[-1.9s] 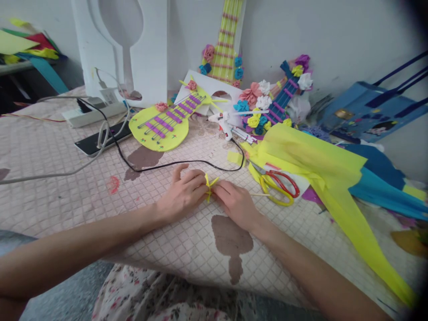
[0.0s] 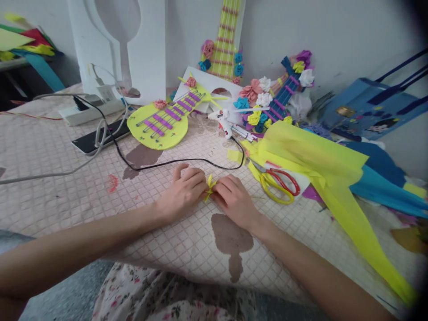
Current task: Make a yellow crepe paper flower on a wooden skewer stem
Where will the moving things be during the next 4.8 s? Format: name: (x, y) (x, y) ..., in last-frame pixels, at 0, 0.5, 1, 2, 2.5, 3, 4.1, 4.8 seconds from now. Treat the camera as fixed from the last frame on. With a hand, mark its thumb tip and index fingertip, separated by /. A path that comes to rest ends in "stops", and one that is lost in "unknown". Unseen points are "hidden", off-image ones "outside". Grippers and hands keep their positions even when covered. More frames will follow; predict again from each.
yellow crepe paper flower: (210, 186) (211, 185) (209, 189) (196, 191) (194, 188) stops
wooden skewer: (253, 197) (243, 198) (233, 199) (236, 172) stops
white hot glue gun: (221, 119) (221, 119) (221, 119) (222, 118) (220, 101) (226, 153) (212, 167) (213, 170)
left hand: (207, 189)/(207, 192) (205, 187)/(207, 190) (205, 190)/(206, 192) (192, 192)/(195, 193) (188, 190)/(191, 191) (185, 186)/(191, 191) stops
right hand: (213, 194)/(213, 196) (214, 193)/(213, 193) (236, 202)/(233, 203) (232, 136)/(235, 133) (217, 112)/(219, 120) (242, 188)/(239, 186) (228, 198)/(225, 198) (229, 200)/(233, 203)

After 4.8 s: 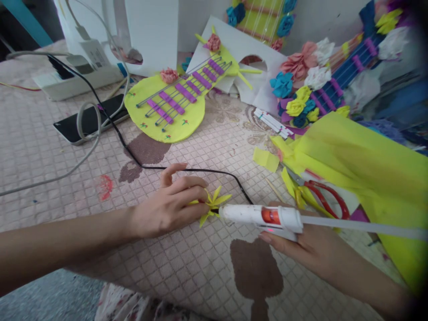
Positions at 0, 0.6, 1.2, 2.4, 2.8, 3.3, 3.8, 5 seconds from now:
white hot glue gun: (266, 218) (275, 219) (295, 217) (282, 231) (280, 234) (281, 230) (275, 228) (256, 113)
left hand: (203, 205)/(208, 211) (207, 206)/(211, 207) (212, 208)/(215, 207) (212, 208)/(214, 203) (212, 207)/(215, 202) stops
right hand: (262, 234)/(266, 236) (270, 233)/(271, 235) (278, 231)/(270, 222) (269, 234)/(267, 225) (270, 237)/(268, 230) (271, 233)/(268, 224) (269, 232)/(265, 221) (255, 133)/(255, 125)

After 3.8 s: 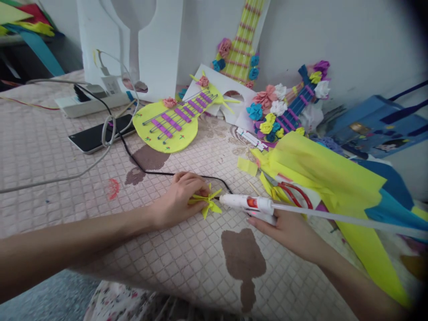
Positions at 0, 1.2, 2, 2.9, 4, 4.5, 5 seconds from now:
yellow crepe paper flower: (209, 200) (208, 200) (215, 202) (227, 211) stops
wooden skewer: (254, 187) (254, 187) (282, 192) (291, 206) (284, 213) (289, 206) (289, 206)
white hot glue gun: (250, 205) (236, 131) stops
left hand: (205, 203)/(208, 198) (203, 201)/(207, 198) (208, 201)/(211, 199) (220, 209)/(225, 205) (223, 215)/(221, 207) (220, 214)/(225, 213) (222, 214)/(228, 216)
right hand: (250, 217)/(248, 211) (238, 146)/(238, 139) (292, 208)/(292, 211) (281, 193)/(278, 190) (273, 192)/(273, 197) (250, 211)/(246, 213) (240, 216)/(237, 218)

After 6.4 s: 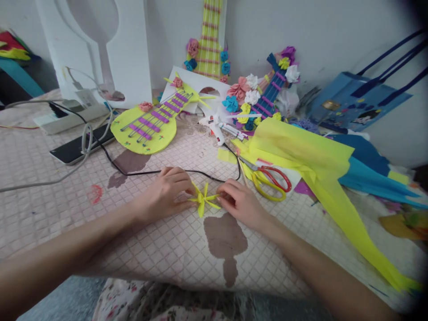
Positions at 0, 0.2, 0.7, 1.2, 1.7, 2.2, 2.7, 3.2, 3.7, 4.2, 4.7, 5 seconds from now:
yellow crepe paper flower: (203, 199) (201, 197) (201, 197) (201, 190) (205, 186) stops
left hand: (196, 202)/(193, 197) (192, 191)/(194, 192) (196, 207)/(188, 203) (202, 208)/(193, 203) (192, 201)/(201, 202) (197, 198)/(201, 198) (198, 197)/(198, 197) (199, 195)/(198, 197) stops
right hand: (221, 198)/(218, 198) (215, 206)/(216, 209) (218, 203)/(213, 204) (217, 201)/(212, 202) (218, 194)/(212, 193) (213, 198)/(209, 199) (208, 199)/(208, 200) (208, 198)/(208, 200) (207, 199)/(207, 200) (208, 198)/(208, 199) stops

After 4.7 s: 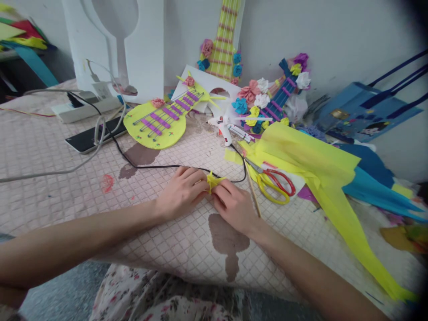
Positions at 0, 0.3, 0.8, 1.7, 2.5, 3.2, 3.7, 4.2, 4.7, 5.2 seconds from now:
wooden skewer: (253, 191) (253, 191) (253, 191) (253, 191) (253, 191) (253, 191) (253, 191) (252, 188) (263, 177) (230, 193)
right hand: (215, 195)/(213, 197) (216, 195)/(214, 197) (216, 195)/(214, 198) (217, 194)/(215, 198) (217, 195)/(216, 199) (216, 194)/(215, 196) (217, 193)/(216, 197) (242, 180)/(244, 184) (263, 183)/(263, 183) (233, 196)/(224, 195)

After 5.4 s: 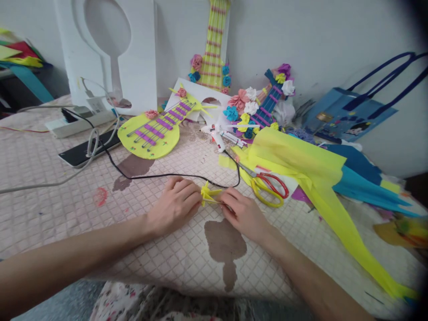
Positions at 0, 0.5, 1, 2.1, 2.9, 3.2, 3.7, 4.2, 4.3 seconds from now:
wooden skewer: (221, 202) (253, 207) (248, 207) (247, 205) (247, 205) (247, 204) (241, 194) stops
right hand: (223, 205)/(217, 205) (214, 209)/(211, 199) (208, 207)/(207, 207) (207, 208)/(208, 208) (207, 206)/(207, 208) (209, 207)/(205, 206) (210, 206)/(204, 205) (209, 205)/(207, 207) (209, 204)/(207, 207)

